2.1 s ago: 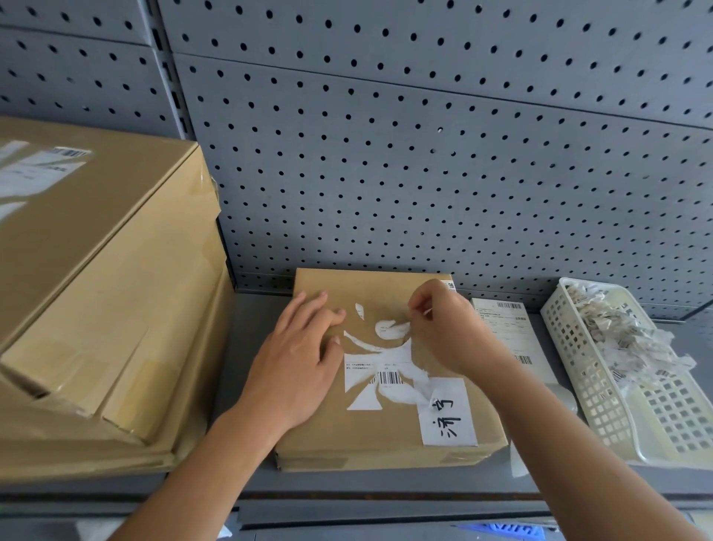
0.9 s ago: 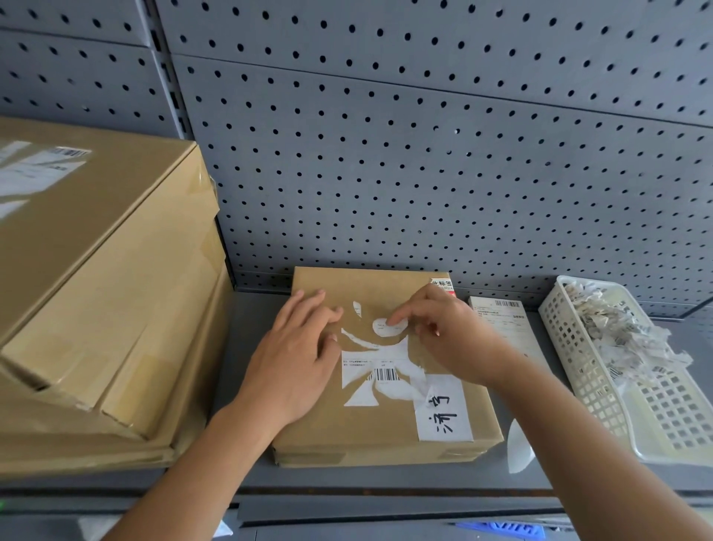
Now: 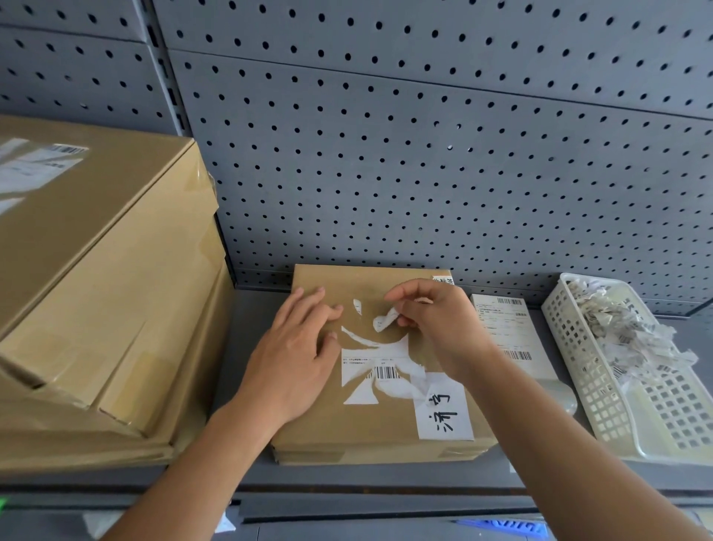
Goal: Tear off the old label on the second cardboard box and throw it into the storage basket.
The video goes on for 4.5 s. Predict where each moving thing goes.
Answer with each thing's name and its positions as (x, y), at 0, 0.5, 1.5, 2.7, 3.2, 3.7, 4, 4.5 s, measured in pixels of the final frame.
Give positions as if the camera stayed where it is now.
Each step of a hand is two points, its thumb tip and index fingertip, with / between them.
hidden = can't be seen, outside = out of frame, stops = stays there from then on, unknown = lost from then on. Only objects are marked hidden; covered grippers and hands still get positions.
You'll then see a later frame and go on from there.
rounded white label scrap: (385, 320) (391, 317) (405, 318) (456, 297) (563, 314) (653, 345) (636, 350) hidden
right hand: (403, 303)/(391, 302) (382, 330)/(382, 316) (386, 315)/(389, 312) (464, 297)/(466, 294) (572, 312)/(573, 306) (669, 336)/(661, 333) (647, 353)/(637, 351) (666, 322)/(657, 329)

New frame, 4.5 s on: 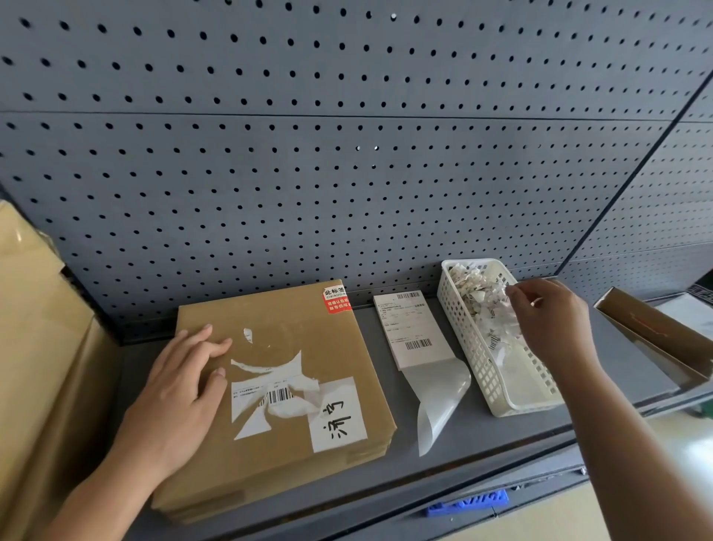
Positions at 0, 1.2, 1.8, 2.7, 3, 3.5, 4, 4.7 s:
right hand: (513, 287)/(510, 294) (277, 318)/(258, 322) (266, 320)/(246, 328) (261, 319)/(243, 327) (261, 319)/(242, 328) (262, 319)/(248, 321) (251, 331)/(241, 323) (251, 327)/(241, 320)

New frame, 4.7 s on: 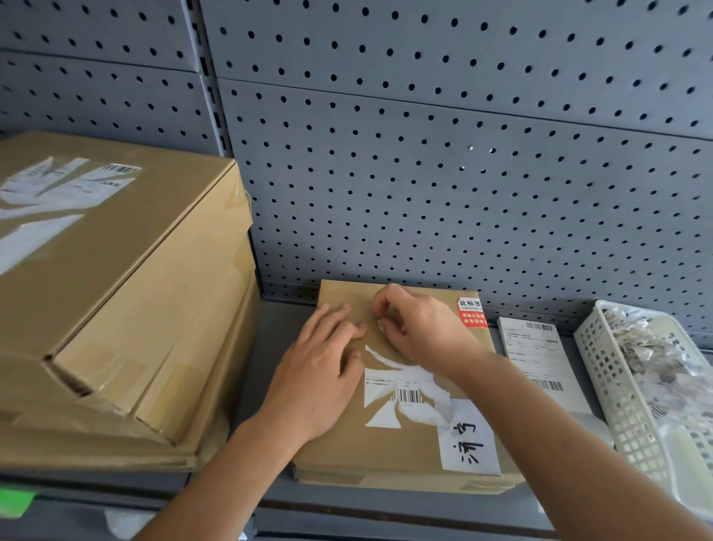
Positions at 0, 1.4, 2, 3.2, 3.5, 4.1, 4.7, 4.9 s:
tiny white label sliver: (382, 327) (382, 327) (382, 327) (382, 328) (383, 329) (385, 327) (408, 319) (466, 319)
right hand: (388, 319)/(381, 309) (399, 313)/(383, 314) (409, 312)/(391, 312) (396, 315)/(379, 312) (396, 316)/(388, 321) (397, 318)/(394, 319) (419, 312)/(414, 317) (467, 320)/(469, 325)

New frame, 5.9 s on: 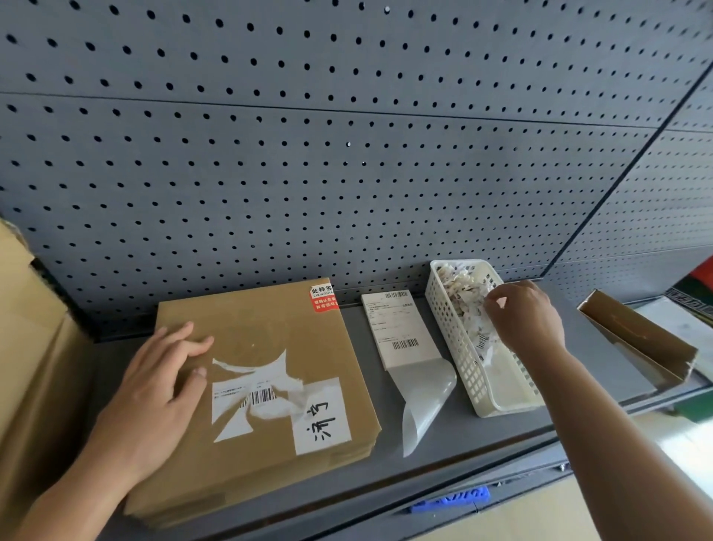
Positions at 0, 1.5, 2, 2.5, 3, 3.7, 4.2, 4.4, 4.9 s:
right hand: (494, 297)/(488, 300) (332, 290)/(318, 292) (258, 343)/(236, 349) (231, 351)/(213, 358) (229, 349)/(209, 354) (235, 350)/(211, 351) (236, 350)/(212, 353) (233, 346)/(215, 344) (297, 343)/(279, 347)

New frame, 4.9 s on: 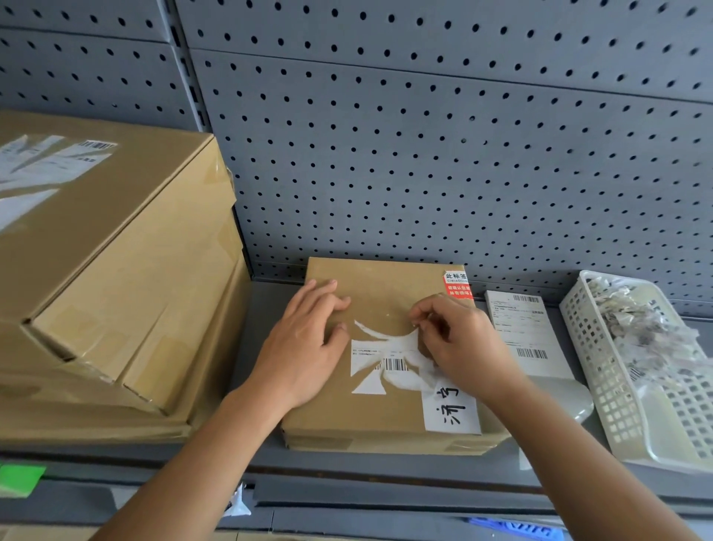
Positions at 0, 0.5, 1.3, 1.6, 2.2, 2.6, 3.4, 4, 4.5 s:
large white printed label scrap: (372, 350) (372, 350) (372, 350) (372, 350) (372, 350) (372, 350) (372, 350) (372, 350) (357, 349)
right hand: (433, 324)/(416, 323) (444, 330)/(422, 328) (439, 331)/(420, 330) (441, 331)/(421, 329) (421, 340)/(412, 333) (426, 341)/(415, 339) (359, 365)/(368, 367) (359, 373)/(358, 370) (366, 365)/(369, 372)

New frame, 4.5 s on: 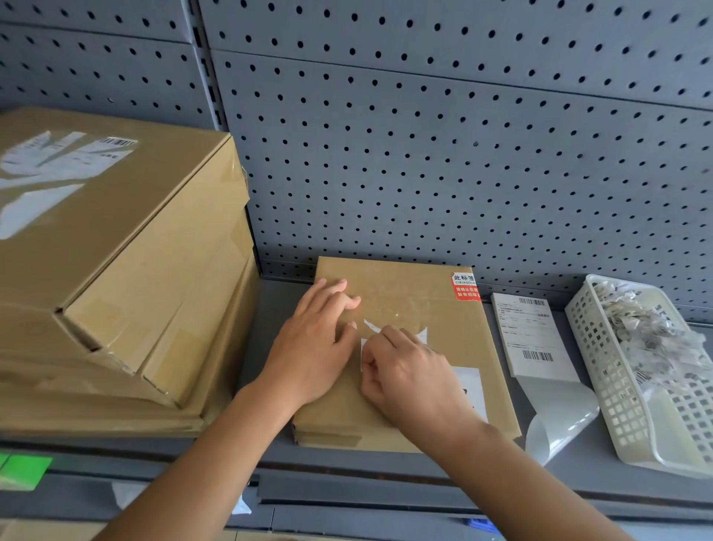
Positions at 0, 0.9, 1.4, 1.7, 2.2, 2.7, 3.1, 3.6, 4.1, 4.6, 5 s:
large white printed label scrap: (365, 348) (365, 351) (367, 349) (377, 349) (380, 348) (419, 330) (454, 316) (520, 279) (639, 291) (689, 350) hidden
left hand: (351, 320)/(359, 298) (351, 321)/(360, 298) (351, 319)/(360, 299) (351, 319)/(361, 297) (352, 319)/(361, 296) (353, 319)/(361, 297) (352, 319)/(361, 297) (352, 319)/(361, 297) (353, 322)/(364, 301) (356, 325)/(372, 306) (356, 323)/(372, 307)
right hand: (375, 363)/(378, 371) (379, 372)/(379, 372) (368, 345)/(371, 351) (389, 337)/(398, 350) (367, 346)/(388, 348) (435, 321)/(437, 338) (474, 301)/(476, 316) (539, 279)/(534, 284) (637, 305)/(645, 302) (707, 351)/(691, 347) (709, 345)/(687, 347)

